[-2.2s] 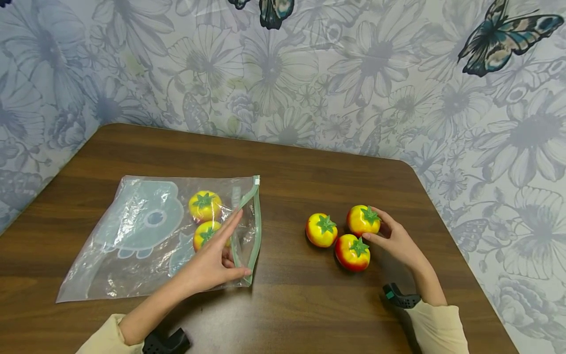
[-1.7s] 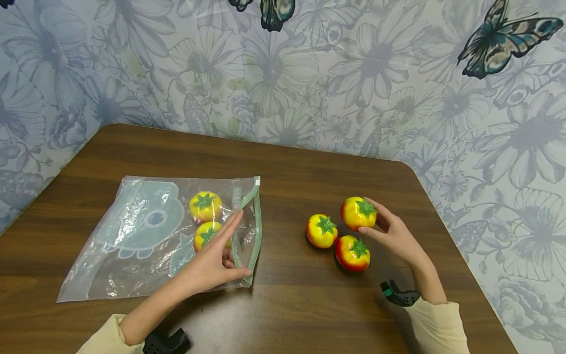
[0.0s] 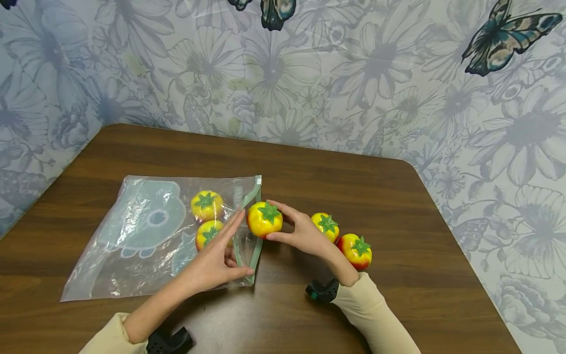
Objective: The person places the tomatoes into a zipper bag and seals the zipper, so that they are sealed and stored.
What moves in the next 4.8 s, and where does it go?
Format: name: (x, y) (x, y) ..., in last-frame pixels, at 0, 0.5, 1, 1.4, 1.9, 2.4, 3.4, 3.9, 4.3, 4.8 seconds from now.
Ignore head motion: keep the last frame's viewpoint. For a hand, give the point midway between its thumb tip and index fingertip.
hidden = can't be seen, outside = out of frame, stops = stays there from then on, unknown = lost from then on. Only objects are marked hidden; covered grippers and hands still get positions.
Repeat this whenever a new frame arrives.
yellow-red tomato: (264, 219) (250, 222) (247, 224) (246, 226) (237, 222) (221, 221) (217, 219) stops
right hand: (266, 220) (250, 221) (247, 224) (249, 226) (243, 224) (233, 226) (242, 223) (272, 226) (310, 219) (348, 221)

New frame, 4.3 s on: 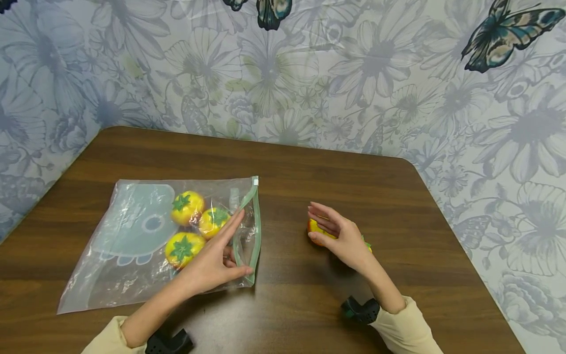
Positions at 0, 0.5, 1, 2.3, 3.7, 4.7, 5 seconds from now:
yellow-red tomato: (354, 253) (354, 253) (354, 253) (356, 253) (354, 250) (358, 241) (353, 238)
right hand: (310, 222) (348, 223) (365, 233) (363, 252) (360, 253) (364, 244) (359, 241)

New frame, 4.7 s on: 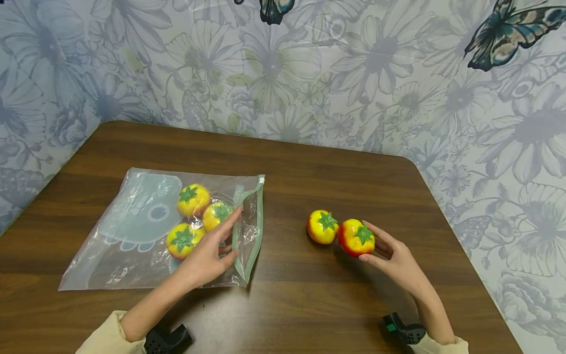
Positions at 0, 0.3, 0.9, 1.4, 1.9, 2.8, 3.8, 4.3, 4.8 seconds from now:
yellow-red tomato: (356, 238) (352, 234) (327, 229) (289, 233) (264, 224) (254, 227) (248, 230) (243, 230) (239, 233)
right hand: (363, 241) (358, 238) (333, 233) (294, 236) (268, 226) (257, 229) (251, 231) (247, 235) (251, 239)

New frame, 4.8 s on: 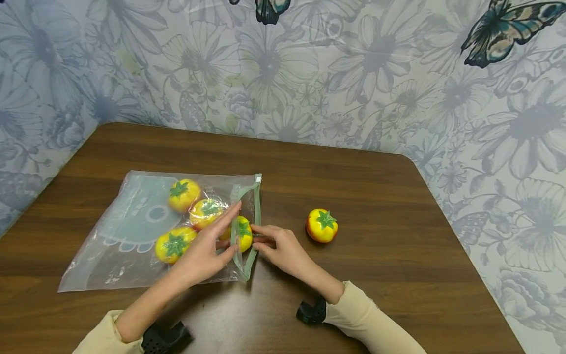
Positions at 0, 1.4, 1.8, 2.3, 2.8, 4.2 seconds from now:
yellow-red tomato: (237, 233) (220, 241) stops
right hand: (250, 239) (268, 237) (302, 225) (333, 214) (341, 213) (324, 226)

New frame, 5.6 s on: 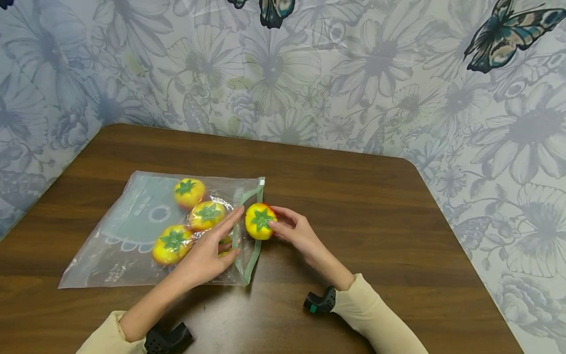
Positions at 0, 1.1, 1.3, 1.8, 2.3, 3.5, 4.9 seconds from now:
yellow-red tomato: (172, 245) (172, 245) (172, 245) (172, 245) (172, 245) (172, 245) (151, 263)
yellow-red tomato: (208, 215) (208, 215) (208, 215) (208, 215) (208, 215) (208, 215) (189, 226)
yellow-red tomato: (222, 243) (222, 243) (222, 243) (222, 243) (222, 243) (222, 243) (195, 260)
yellow-red tomato: (261, 221) (247, 224) (245, 226) (244, 225) (234, 227) (223, 230) (223, 229)
left hand: (241, 231) (240, 225) (241, 226) (241, 227) (241, 227) (245, 236) (258, 259)
right hand: (269, 218) (255, 222) (254, 223) (254, 225) (245, 230) (254, 220) (259, 199)

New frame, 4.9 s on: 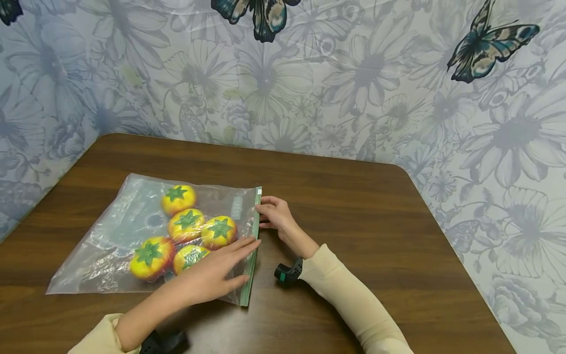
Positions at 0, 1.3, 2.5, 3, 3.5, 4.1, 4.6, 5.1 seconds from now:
clear zipper bag with green seal: (170, 239) (175, 248) (200, 271) (234, 267) (244, 260) (250, 254) (252, 249) (253, 248)
yellow-red tomato: (179, 200) hidden (182, 231) (204, 247) (210, 253) (214, 261) stops
yellow-red tomato: (152, 258) (155, 268) (199, 295) (262, 282) (275, 275) (280, 280) stops
yellow-red tomato: (187, 225) (187, 233) (208, 247) (240, 245) (244, 244) (250, 251) stops
yellow-red tomato: (192, 262) (192, 271) (242, 271) (284, 246) (288, 234) (293, 236) (294, 233) (293, 230)
yellow-red tomato: (218, 232) (219, 238) (242, 235) (264, 220) (262, 214) (265, 213) stops
left hand: (252, 260) (255, 194) (241, 181) (226, 178) (214, 176) (211, 166) (210, 159) (208, 157)
right hand: (254, 204) (252, 210) (289, 266) (316, 216) (318, 196) (326, 184) (329, 179) (329, 173)

